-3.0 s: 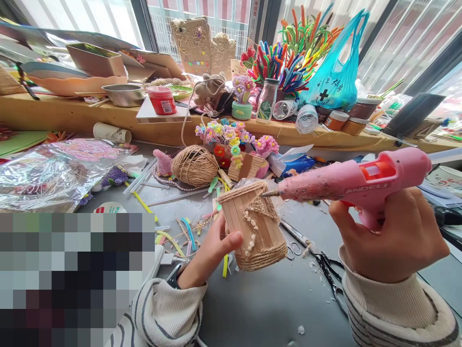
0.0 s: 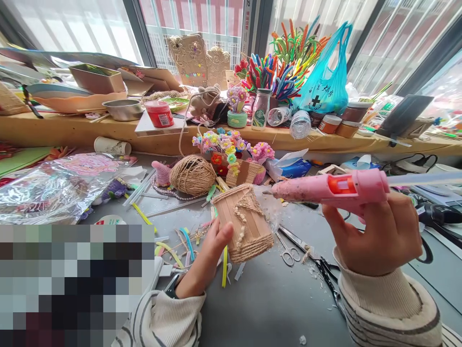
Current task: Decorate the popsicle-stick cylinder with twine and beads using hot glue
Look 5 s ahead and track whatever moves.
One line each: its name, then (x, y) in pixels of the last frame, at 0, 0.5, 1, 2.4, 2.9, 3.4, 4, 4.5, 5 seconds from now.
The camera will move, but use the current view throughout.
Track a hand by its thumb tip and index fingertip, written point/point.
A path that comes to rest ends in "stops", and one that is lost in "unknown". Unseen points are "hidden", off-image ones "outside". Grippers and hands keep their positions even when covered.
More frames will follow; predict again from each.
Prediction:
pink hot glue gun: (341, 191) (342, 212) (335, 225) (338, 229) stops
twine-wrapped popsicle-stick cylinder: (243, 223) (204, 204) (193, 202) (203, 204) (206, 205) (208, 205) stops
left hand: (231, 221)/(240, 207) (173, 205)/(200, 191) (165, 205)/(196, 190) (177, 201)/(208, 193) (179, 201)/(206, 190) (180, 201)/(207, 191) (182, 201)/(209, 194) stops
right hand: (324, 198)/(349, 176) (333, 222)/(347, 220) (332, 229)/(341, 225) (279, 241)/(276, 240) (279, 238)/(275, 242) (278, 240)/(275, 243) (265, 265)/(261, 267) (268, 255)/(263, 255) (277, 277)/(269, 272)

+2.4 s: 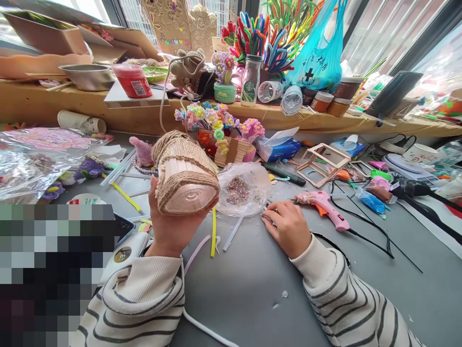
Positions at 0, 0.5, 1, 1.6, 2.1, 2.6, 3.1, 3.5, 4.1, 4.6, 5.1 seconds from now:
twine-wrapped popsicle-stick cylinder: (185, 177) (189, 179) (191, 178) (193, 179) stops
left hand: (154, 172)/(190, 167) (157, 173)/(188, 163) (159, 174)/(189, 164) (161, 174)/(191, 167) stops
right hand: (266, 215)/(263, 215) (265, 212)/(261, 216) (264, 214)/(261, 217) (251, 237)/(247, 238) (254, 228)/(250, 228) (262, 245)/(254, 241) (258, 245)/(251, 239) (257, 240)/(250, 236) (257, 231)/(253, 231) (253, 228)/(248, 221) (256, 231)/(252, 230)

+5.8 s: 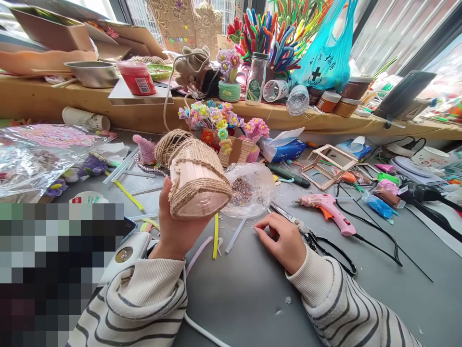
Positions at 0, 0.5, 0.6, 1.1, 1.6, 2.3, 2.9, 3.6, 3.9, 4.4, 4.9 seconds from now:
twine-wrapped popsicle-stick cylinder: (199, 179) (199, 181) (200, 181) (199, 180) (200, 181) (208, 183) (238, 213) (255, 239) stops
small white bead: (253, 227) (251, 225) (250, 224) (249, 227) (249, 240) (252, 235) (278, 213) (289, 183) (272, 170) (262, 171) (262, 172)
left hand: (168, 174)/(201, 167) (171, 172)/(203, 167) (171, 173)/(202, 165) (172, 173)/(204, 166) (172, 174)/(203, 165) (186, 176)/(210, 168) (242, 231)/(234, 192) (240, 272)/(243, 206) (254, 193)/(246, 173) (270, 188)/(271, 182) (262, 184)/(267, 184)
right hand: (258, 228)/(255, 231) (255, 227)/(253, 230) (254, 226)/(252, 230) (253, 225)/(252, 230) (254, 239)/(251, 242) (257, 234)/(253, 236) (278, 215)/(275, 216) (286, 185)/(282, 185) (270, 173)/(266, 173) (261, 175)/(258, 178) (263, 178)/(258, 181)

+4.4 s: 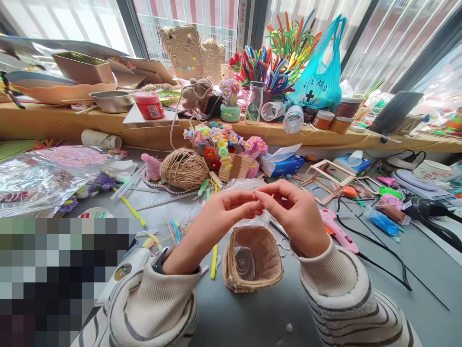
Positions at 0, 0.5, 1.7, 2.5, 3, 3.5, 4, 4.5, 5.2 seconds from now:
small white bead: (255, 192) (255, 193) (260, 189) (265, 191) (253, 198) stops
left hand: (265, 206)/(267, 199) (258, 202)/(263, 201) stops
right hand: (257, 193)/(255, 195) (259, 196)/(255, 198) (263, 191)/(262, 193) (272, 196)/(264, 192) (260, 204)/(254, 195) stops

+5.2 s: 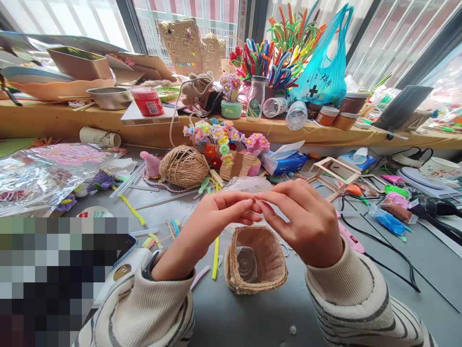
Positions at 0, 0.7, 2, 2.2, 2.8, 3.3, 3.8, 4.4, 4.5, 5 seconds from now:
left hand: (259, 203)/(264, 201) (260, 203)/(263, 202) (258, 201)/(261, 200) (256, 200)/(260, 199) (251, 197)/(255, 196) (251, 196)/(254, 195) (251, 195)/(256, 195) (251, 194)/(253, 192) (252, 194)/(254, 193) (255, 196)/(256, 196)
right hand: (262, 201)/(259, 197) (262, 200)/(259, 198) (264, 199)/(261, 198) (264, 201)/(260, 198) (266, 201)/(261, 199) (267, 198)/(261, 196) (277, 189)/(273, 187) (259, 205)/(255, 200) stops

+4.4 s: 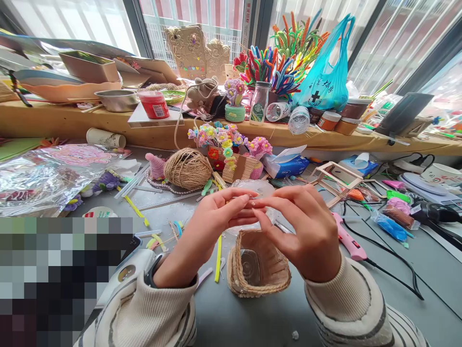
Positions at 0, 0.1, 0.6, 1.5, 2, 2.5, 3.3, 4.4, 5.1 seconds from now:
small white bead: (252, 203) (251, 203) (255, 203) (261, 201) (271, 195) (282, 185) (268, 200) (263, 203) (260, 204)
left hand: (255, 198)/(257, 195) (257, 197)/(259, 196) (259, 199)/(260, 199) (253, 197)/(256, 197) (254, 196)/(257, 198) (239, 189)/(244, 199) (252, 191)/(248, 182) (257, 199)/(252, 183) (262, 204)/(252, 186)
right hand: (264, 208)/(260, 203) (261, 209)/(258, 203) (262, 208)/(258, 206) (267, 206)/(263, 202) (276, 198)/(271, 194) (287, 190)/(284, 186) (275, 205)/(269, 202) (274, 205)/(267, 204) (270, 211)/(264, 204)

